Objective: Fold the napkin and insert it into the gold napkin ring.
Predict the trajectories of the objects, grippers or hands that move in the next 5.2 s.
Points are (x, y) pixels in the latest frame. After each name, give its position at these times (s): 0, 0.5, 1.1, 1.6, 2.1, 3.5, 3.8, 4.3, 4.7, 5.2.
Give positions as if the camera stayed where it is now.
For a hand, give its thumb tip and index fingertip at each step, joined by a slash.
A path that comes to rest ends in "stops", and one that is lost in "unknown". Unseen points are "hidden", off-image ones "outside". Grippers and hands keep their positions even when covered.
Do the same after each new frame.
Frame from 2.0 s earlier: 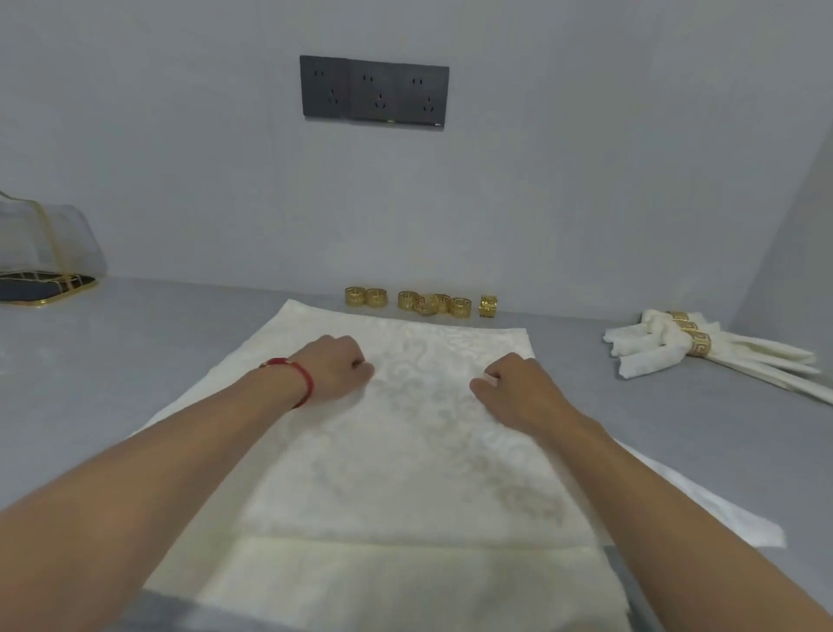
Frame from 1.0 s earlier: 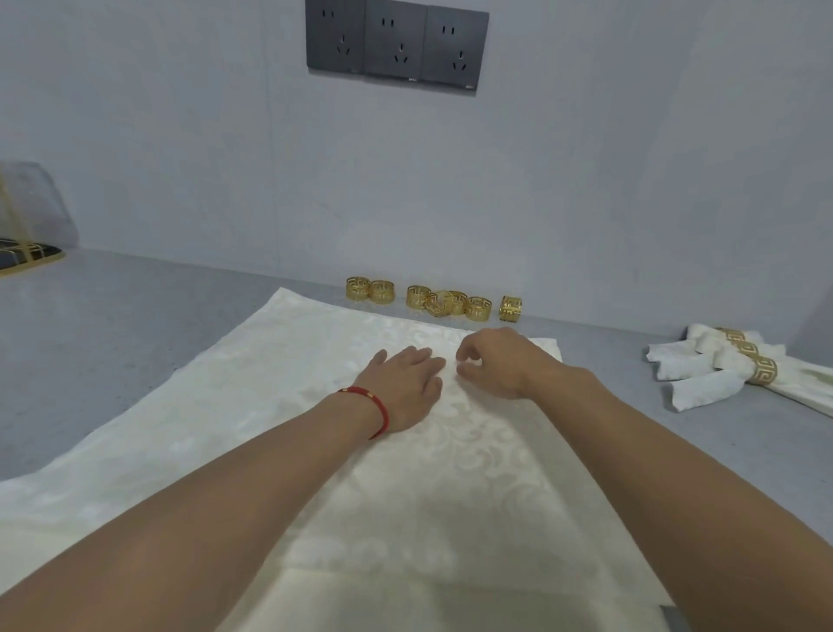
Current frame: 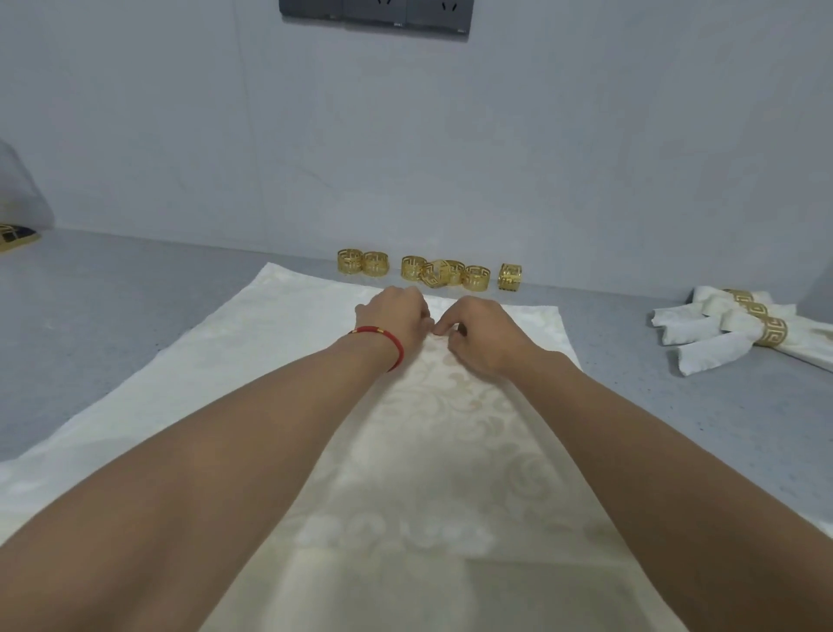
left hand: (414, 317)/(419, 326) (408, 316)/(427, 326) (412, 325)/(417, 334) (402, 333)/(416, 344) (393, 342)/(414, 352) (368, 361)/(390, 364) (369, 366)/(385, 368) (366, 381)/(385, 382) (360, 383)/(377, 379) (361, 405)/(375, 395)
right hand: (461, 329)/(437, 333) (462, 329)/(444, 325) (457, 335)/(450, 338) (467, 332)/(455, 336) (484, 354)/(461, 347) (504, 383)/(483, 377) (505, 384)/(506, 386) (512, 394)/(499, 396) (516, 396)/(500, 384) (520, 420)/(504, 417)

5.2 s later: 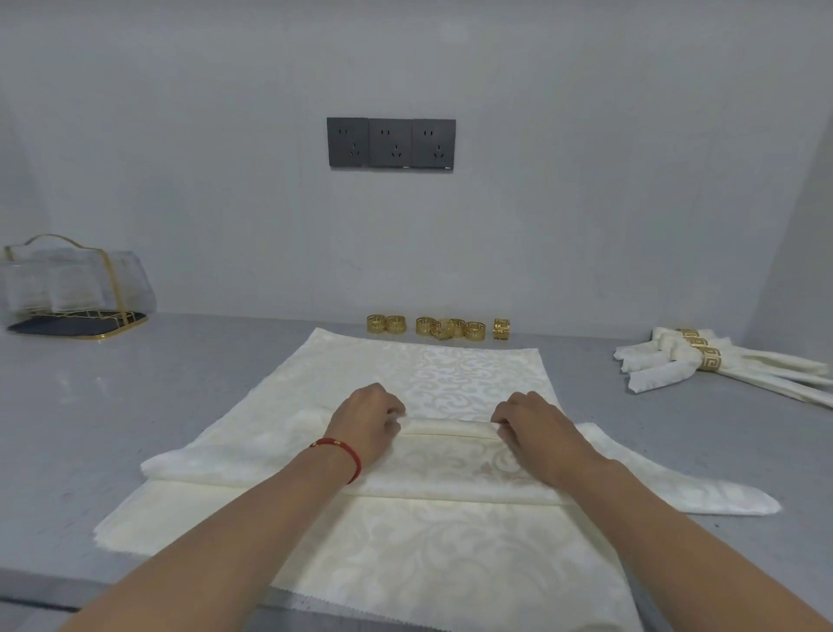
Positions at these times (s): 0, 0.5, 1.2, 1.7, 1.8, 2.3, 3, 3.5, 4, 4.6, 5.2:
cream damask napkin: (445, 463) (447, 467) (447, 475) (450, 482) (448, 481) (450, 493) (408, 494) (419, 489) (415, 502) (492, 501) (507, 510)
left hand: (393, 415)/(402, 410) (385, 421)/(401, 424) (384, 437)/(399, 432) (381, 455)/(402, 455) (389, 454)/(408, 444) (369, 505)/(392, 504) (393, 465)/(403, 448) (397, 479)/(385, 469) (388, 479)/(415, 501) (442, 481)/(422, 494) (447, 488)/(417, 492)
right hand: (504, 422)/(494, 423) (512, 427)/(500, 427) (509, 451)/(499, 440) (515, 459)/(510, 466) (507, 463)/(497, 458) (551, 513)/(526, 507) (417, 462)/(432, 423) (420, 485)/(433, 429) (416, 485)/(434, 432) (509, 483)/(527, 488) (499, 480)/(518, 464)

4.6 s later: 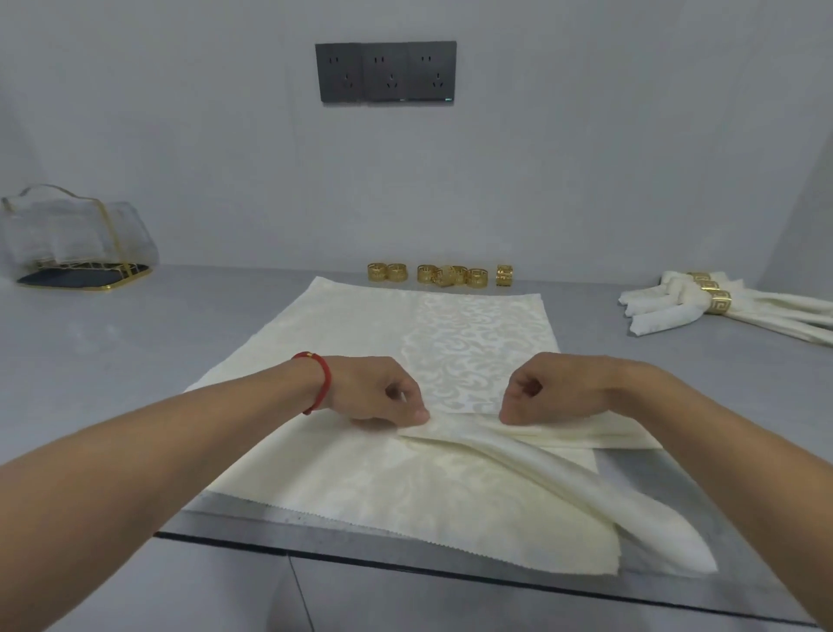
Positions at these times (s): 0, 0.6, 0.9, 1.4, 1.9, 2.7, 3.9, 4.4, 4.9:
cream damask napkin: (482, 433) (497, 441) (515, 437) (454, 438) (447, 436) (449, 430) (466, 416) (477, 405) (414, 320)
left hand: (432, 413)/(413, 425) (438, 421)/(409, 425) (440, 419)/(409, 422) (440, 420)/(412, 426) (437, 417)/(416, 423) (451, 414)/(446, 412) (457, 423)/(457, 401) (451, 399)/(460, 386) (374, 314)/(377, 308)
right hand: (498, 416)/(517, 421) (490, 414)/(509, 400) (516, 403)/(492, 418) (457, 428)/(487, 429) (457, 428)/(469, 416) (469, 425)/(463, 420) (470, 414)/(459, 406) (469, 403)/(457, 398) (468, 278)/(473, 295)

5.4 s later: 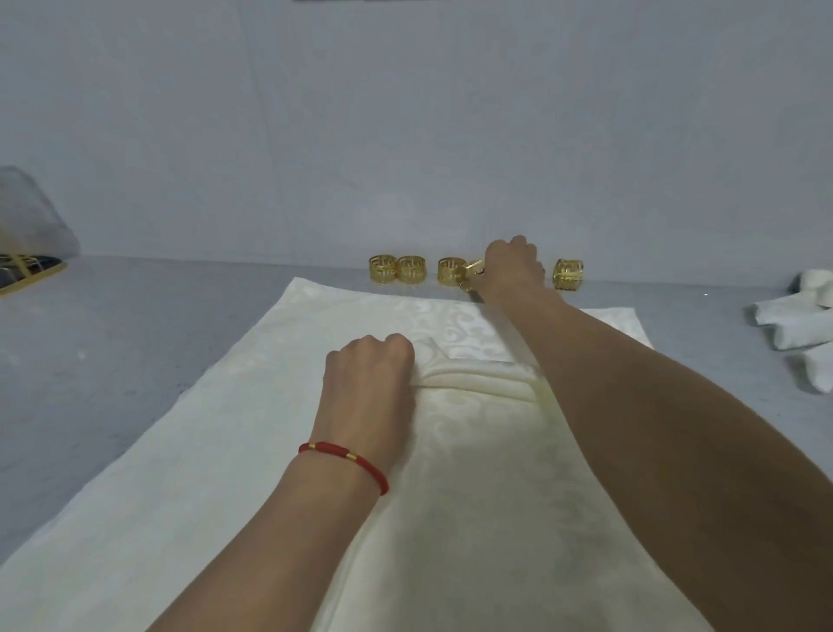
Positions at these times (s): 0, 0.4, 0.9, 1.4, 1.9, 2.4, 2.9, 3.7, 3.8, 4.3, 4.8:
cream damask napkin: (442, 367) (453, 346) (468, 350) (510, 377) (531, 395) (530, 386) (546, 378) (581, 397) (582, 401) (574, 407) (546, 471)
gold napkin ring: (476, 275) (612, 281) (714, 397) (666, 426) (608, 420) (597, 422) (620, 399) (650, 423) (643, 426) (649, 430) (605, 445)
left hand: (385, 364)/(388, 368) (372, 389)/(376, 376) (401, 371)/(391, 371) (437, 390)/(429, 385) (475, 411)/(472, 405) (476, 413)/(473, 406) (491, 414)/(495, 407) (523, 392)/(520, 406) (532, 396)/(523, 412) (531, 425)/(529, 423) (599, 427)/(587, 399)
right hand: (486, 282)/(493, 273) (601, 297)/(618, 306) (684, 410)/(731, 391) (642, 454)/(643, 385) (590, 438)/(598, 367) (588, 427)/(594, 383) (604, 405)/(639, 411) (627, 409)/(616, 418) (627, 408)/(613, 417) (618, 414)/(616, 420) (599, 440)/(595, 438)

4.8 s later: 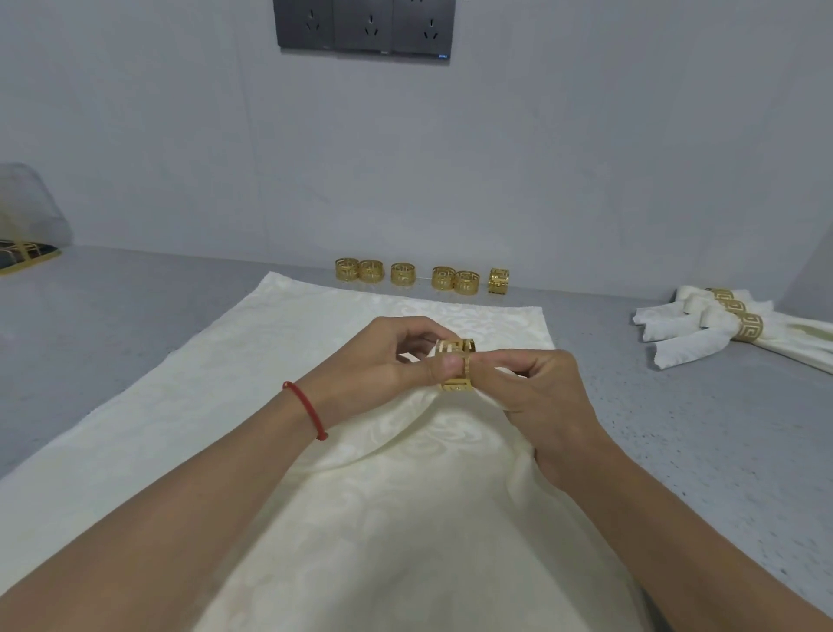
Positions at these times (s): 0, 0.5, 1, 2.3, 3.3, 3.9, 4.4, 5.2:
cream damask napkin: (427, 388) (465, 345) (479, 354) (632, 375) (719, 347) (682, 350) (752, 350) (752, 350)
gold napkin ring: (456, 364) (431, 347) (459, 357) (672, 392) (749, 340) (772, 333) (770, 342) (770, 342)
cream damask napkin: (391, 476) (391, 476) (391, 476) (391, 476) (391, 476) (391, 476) (391, 476) (344, 484)
left hand: (461, 359)/(463, 348) (438, 353)/(437, 333) (457, 363)/(459, 336) (663, 402)/(654, 392) (741, 320)/(734, 313) (673, 336)/(687, 318) (398, 511)/(416, 501) (325, 546)/(359, 523)
right hand: (457, 365)/(456, 364) (490, 344)/(487, 347) (497, 343)/(506, 353) (738, 365)/(739, 437) (800, 324)/(803, 353) (778, 356)/(772, 346) outside/(518, 572) (578, 455)/(531, 454)

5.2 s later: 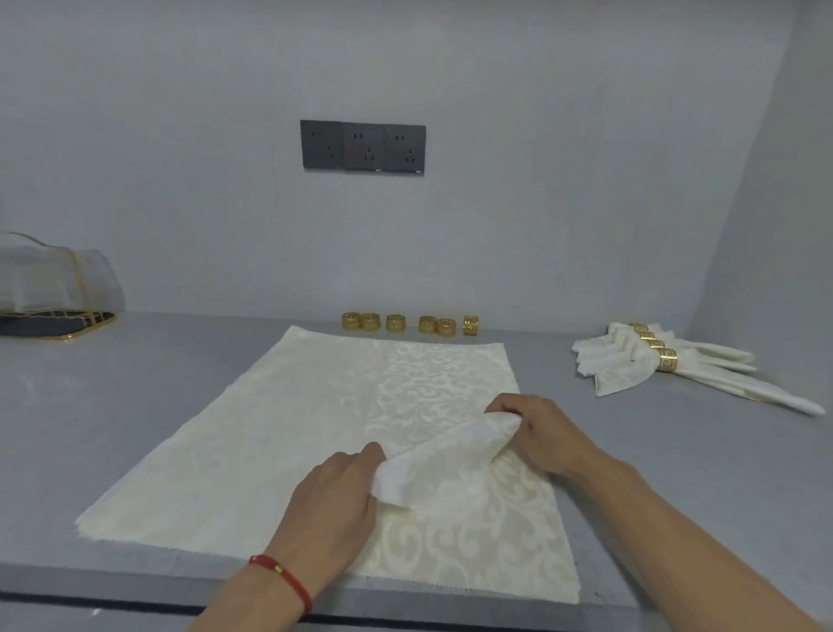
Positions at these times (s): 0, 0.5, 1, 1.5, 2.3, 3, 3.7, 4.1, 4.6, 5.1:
cream damask napkin: (377, 424) (506, 482) (426, 483) (423, 484) (430, 490) (422, 506) (412, 506) (411, 507) (411, 506) (423, 503)
left hand: (361, 481)/(381, 467) (415, 490)/(370, 516) (387, 391)/(369, 409) (382, 373)/(373, 375) (419, 377)/(419, 363) (410, 360)/(417, 361) (411, 353)/(416, 355) (410, 357)/(417, 366) (409, 360)/(415, 363) (399, 361)/(416, 362)
right hand: (522, 434)/(489, 433) (548, 514)/(533, 503) (469, 402)/(470, 411) (463, 368)/(476, 365) (438, 359)/(440, 353) (430, 354)/(428, 355) (429, 359)/(427, 358) (442, 362)/(431, 368) (437, 362)/(433, 363) (442, 363)/(436, 362)

